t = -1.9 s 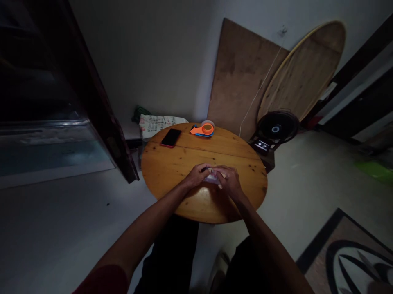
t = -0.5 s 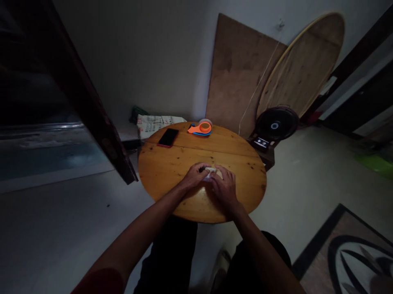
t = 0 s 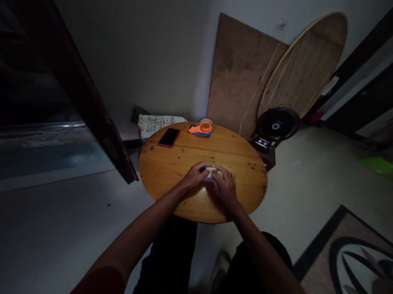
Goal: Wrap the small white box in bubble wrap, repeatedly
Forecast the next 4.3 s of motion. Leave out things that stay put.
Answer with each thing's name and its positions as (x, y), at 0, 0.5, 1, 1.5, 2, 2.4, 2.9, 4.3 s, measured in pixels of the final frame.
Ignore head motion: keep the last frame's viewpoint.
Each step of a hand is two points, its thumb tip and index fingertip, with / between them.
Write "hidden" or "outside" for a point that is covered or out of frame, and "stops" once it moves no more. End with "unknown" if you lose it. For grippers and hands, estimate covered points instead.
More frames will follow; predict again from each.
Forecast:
left hand: (209, 172)/(212, 167) (210, 171)/(212, 166) (210, 170)/(209, 158) (210, 170)/(210, 160) (208, 170)/(208, 160) (208, 170)/(207, 160) (205, 167)/(203, 157) (207, 170)/(208, 159)
right hand: (213, 179)/(211, 175) (213, 178)/(210, 175) (213, 179)/(211, 175) (213, 178)/(211, 172) (213, 178)/(211, 172) (219, 177)/(218, 169) (217, 177)/(215, 169) (216, 179)/(218, 165)

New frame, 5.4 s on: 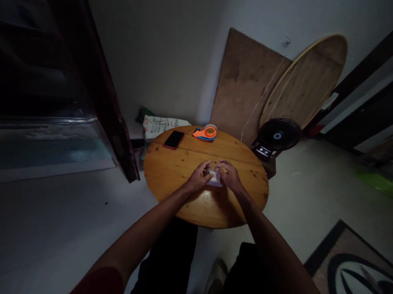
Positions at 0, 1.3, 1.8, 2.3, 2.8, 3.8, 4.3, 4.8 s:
left hand: (212, 176)/(213, 162) (213, 174)/(213, 164) (212, 174)/(213, 165) (212, 176)/(213, 164) (209, 176)/(216, 176) (208, 176)/(214, 174) stops
right hand: (218, 169)/(216, 168) (217, 177)/(213, 175) (217, 182)/(213, 178) stops

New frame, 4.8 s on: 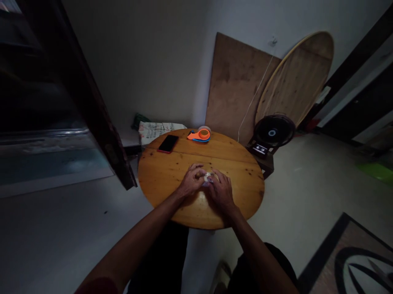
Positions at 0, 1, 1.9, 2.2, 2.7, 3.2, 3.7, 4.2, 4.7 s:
right hand: (210, 183)/(208, 178) (214, 181)/(211, 177) (208, 176)/(207, 178) (213, 173)/(210, 175) (216, 176)/(213, 171) (213, 178)/(211, 174) (215, 172)/(215, 165) (209, 165)/(208, 168) (210, 158)/(212, 163)

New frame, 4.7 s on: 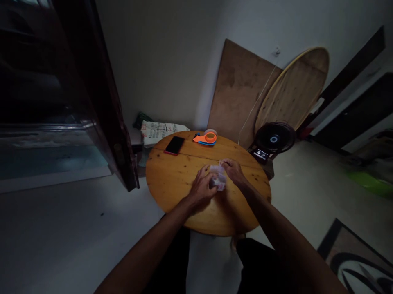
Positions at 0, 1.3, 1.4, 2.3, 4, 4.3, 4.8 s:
left hand: (216, 188)/(217, 179) (215, 182)/(217, 176) (216, 183)/(218, 177) (220, 190)/(220, 175) (217, 179)/(213, 172) (218, 182)/(214, 176) (194, 176)/(195, 180)
right hand: (221, 162)/(222, 167) (231, 159)/(230, 162) (226, 162)/(228, 167) unknown

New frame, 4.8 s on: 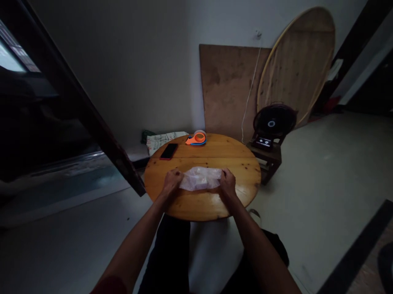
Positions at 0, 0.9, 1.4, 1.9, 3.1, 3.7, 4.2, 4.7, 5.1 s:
small white box: (202, 181) (201, 181) (201, 181) (201, 181) (201, 181) (201, 181) (201, 181) (198, 179) (210, 176)
bubble wrap sheet: (201, 178) (201, 174) (202, 174) (200, 179) (198, 177) (198, 179) (200, 181) (193, 175) (197, 179)
left hand: (181, 174)/(182, 177) (186, 167)/(186, 167) (197, 179)/(196, 176) (192, 214)/(192, 217) (187, 171)/(187, 175) (185, 175)/(187, 172) (191, 185)/(192, 171) (197, 194)/(195, 172) (199, 197)/(197, 179)

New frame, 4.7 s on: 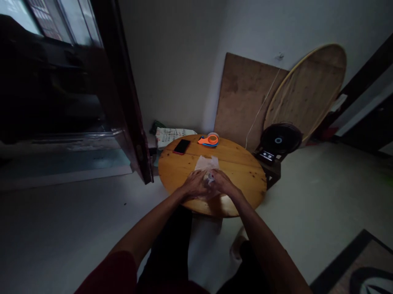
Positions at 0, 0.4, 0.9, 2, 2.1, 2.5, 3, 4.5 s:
small white box: (210, 178) (221, 177) (245, 183) stops
bubble wrap sheet: (207, 173) (210, 177) (211, 179) (213, 179) (213, 180) (211, 179) stops
left hand: (209, 191)/(209, 171) (210, 195)/(209, 177) (210, 195)/(209, 177) (213, 180)/(215, 174) (217, 182)/(218, 173) (215, 186)/(214, 171) (215, 181)/(212, 167) (225, 200)/(222, 182)
right hand: (211, 182)/(207, 175) (222, 181)/(221, 174) (249, 182)/(250, 175) (220, 176)/(220, 169) (221, 176)/(220, 168) (223, 175)/(222, 171) stops

